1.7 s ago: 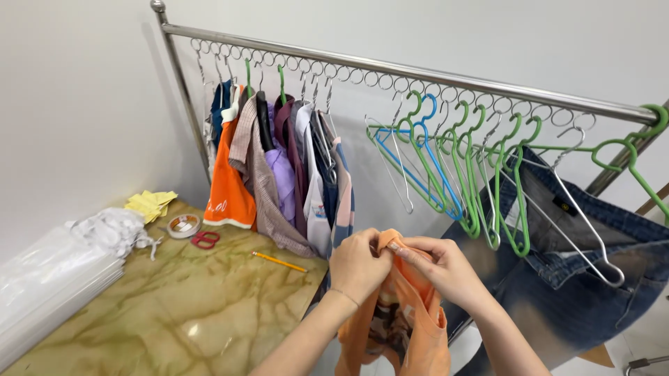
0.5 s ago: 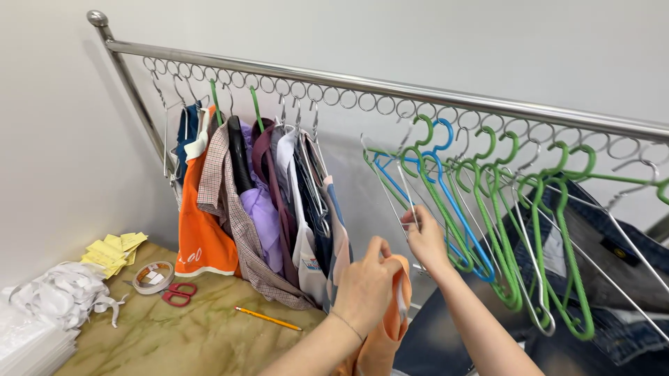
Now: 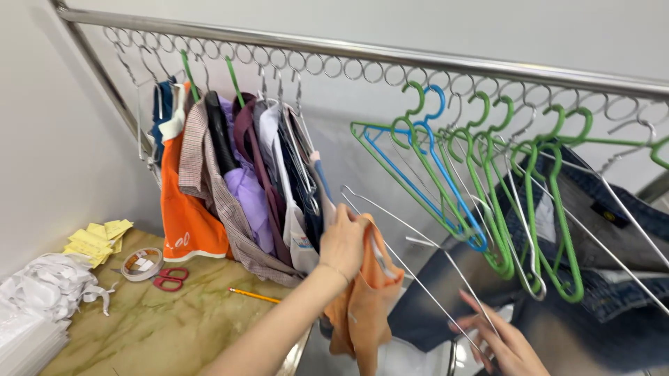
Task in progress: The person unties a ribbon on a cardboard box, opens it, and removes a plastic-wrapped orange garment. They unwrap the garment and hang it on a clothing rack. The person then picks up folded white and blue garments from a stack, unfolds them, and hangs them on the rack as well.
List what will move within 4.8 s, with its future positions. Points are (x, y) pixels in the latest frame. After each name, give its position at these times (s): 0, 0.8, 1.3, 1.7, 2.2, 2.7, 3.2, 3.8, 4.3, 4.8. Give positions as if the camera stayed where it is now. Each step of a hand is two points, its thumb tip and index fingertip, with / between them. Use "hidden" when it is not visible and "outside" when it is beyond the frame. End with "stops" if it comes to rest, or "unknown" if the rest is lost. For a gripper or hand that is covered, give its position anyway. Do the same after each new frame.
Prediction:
light orange printed T-shirt: (364, 298) (365, 311) (389, 364) (357, 343) (398, 345) (406, 312) (356, 214) (338, 239) hidden hidden
white wire hanger: (429, 261) (441, 332) outside (420, 293) (486, 299) (453, 282) (347, 123) (315, 137) hidden hidden
left hand: (358, 231)/(363, 227) (411, 328)/(429, 306) (435, 327)/(394, 306) (332, 278)/(297, 274) (359, 276)/(331, 283) (375, 260)/(338, 229) (359, 196)/(343, 179) (302, 245)/(311, 234) outside unknown
right hand: (476, 319)/(462, 290) outside outside (509, 364)/(504, 359) (538, 326)/(529, 317) (479, 336)/(471, 338) (348, 159)/(353, 161) (332, 181)/(337, 165) (84, 365)/(75, 358) outside

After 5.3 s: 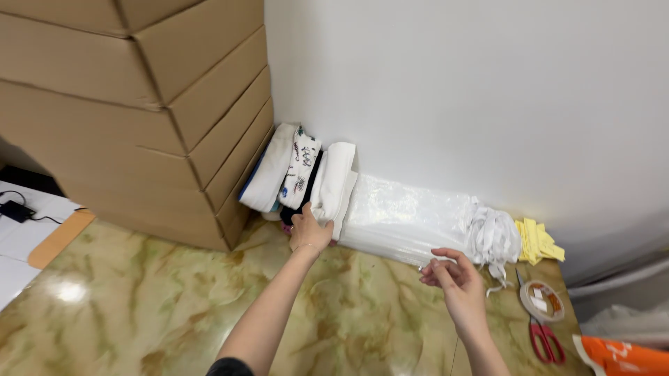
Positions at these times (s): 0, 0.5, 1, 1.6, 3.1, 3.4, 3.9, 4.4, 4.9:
white T-shirt: (331, 183) (336, 171) (507, 358) outside hidden outside outside outside outside
left hand: (329, 222)/(310, 207) (334, 200)/(318, 198) outside/(441, 372) outside unknown
right hand: (434, 263)/(431, 256) (437, 272)/(435, 265) outside/(510, 366) outside outside outside outside outside outside

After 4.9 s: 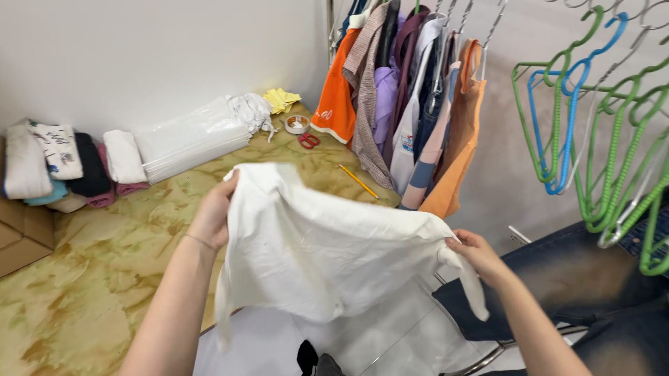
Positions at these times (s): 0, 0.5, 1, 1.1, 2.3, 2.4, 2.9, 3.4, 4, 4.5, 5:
white T-shirt: (329, 251) (465, 268) (438, 280) (434, 285) (452, 273) (453, 258) (442, 238) (438, 185) (435, 225) (458, 210) (477, 246)
green plastic hanger: (544, 110) (544, 110) (544, 110) (544, 110) (544, 110) (544, 110) (544, 110) (526, 104) (521, 211) (503, 275) (560, 305)
left hand: (258, 175)/(257, 175) (442, 236)/(438, 225) (438, 219)/(444, 223) (431, 219)/(432, 220) (466, 218)/(479, 214) (450, 203)/(459, 200) (430, 161)/(451, 146) (458, 153)/(468, 147) (453, 180)/(471, 167) (473, 214)/(487, 213) (518, 225)/(537, 219)
right hand: (443, 239)/(442, 239) (467, 212)/(457, 200) (492, 305)/(488, 300) (507, 294)/(501, 293) (497, 264)/(500, 267) (498, 245)/(492, 249) (493, 212)/(491, 210) (543, 131)/(553, 138) (536, 272)/(525, 266) (500, 347)/(483, 339) (574, 375)/(551, 364)

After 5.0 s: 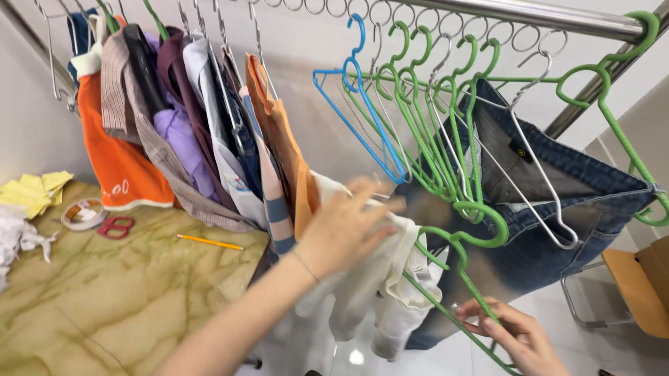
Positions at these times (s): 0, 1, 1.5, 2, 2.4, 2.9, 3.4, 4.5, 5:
white T-shirt: (371, 272) outside (476, 352) (373, 265) (306, 113) (298, 110) (340, 188) stops
green plastic hanger: (450, 277) (456, 287) (515, 279) (386, 244) (332, 95) (322, 91) (307, 79) stops
left hand: (391, 232)/(401, 218) (358, 307)/(320, 308) (368, 274)/(348, 260) (353, 214)/(337, 205) (340, 153)/(333, 146) (328, 155)/(327, 152) (314, 247)/(322, 245) outside outside
right hand: (481, 320)/(463, 319) (538, 328)/(538, 323) (546, 305)/(549, 309) (399, 280)/(405, 280) (343, 136)/(345, 141) (328, 152)/(335, 130) (343, 283)/(342, 280) (57, 363)/(50, 359) (25, 356)/(20, 350)

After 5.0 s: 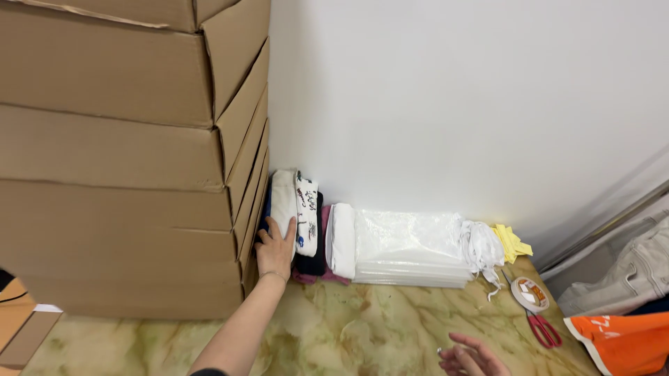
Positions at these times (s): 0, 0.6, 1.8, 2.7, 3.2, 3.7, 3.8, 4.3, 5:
blue and white striped T-shirt: (281, 204) (348, 192) hidden hidden hidden hidden hidden hidden hidden
left hand: (278, 253)/(292, 217) (341, 235)/(337, 184) unknown

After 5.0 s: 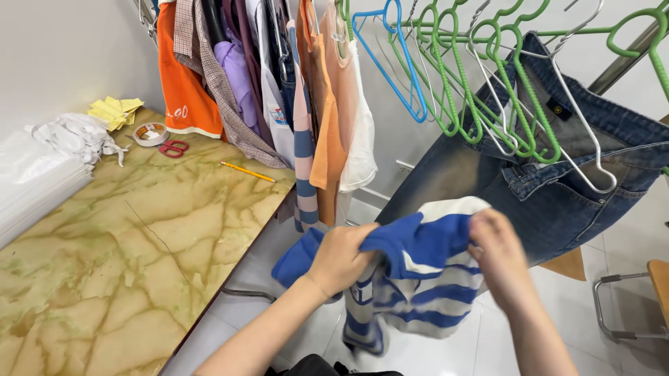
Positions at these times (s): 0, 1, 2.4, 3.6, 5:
blue and white striped T-shirt: (408, 266) (389, 254) (325, 161) (356, 235) (344, 242)
blue plastic hanger: (390, 57) (390, 57) (424, 76) (449, 233) (398, 184)
left hand: (380, 240)/(373, 247) (304, 221)/(306, 205) (323, 100)/(331, 101) (408, 209)/(403, 200) (308, 170)/(269, 172)
right hand: (471, 227)/(477, 211) (451, 192)/(461, 216) (455, 134)/(452, 136) (469, 276)/(450, 274) (493, 274)/(495, 268)

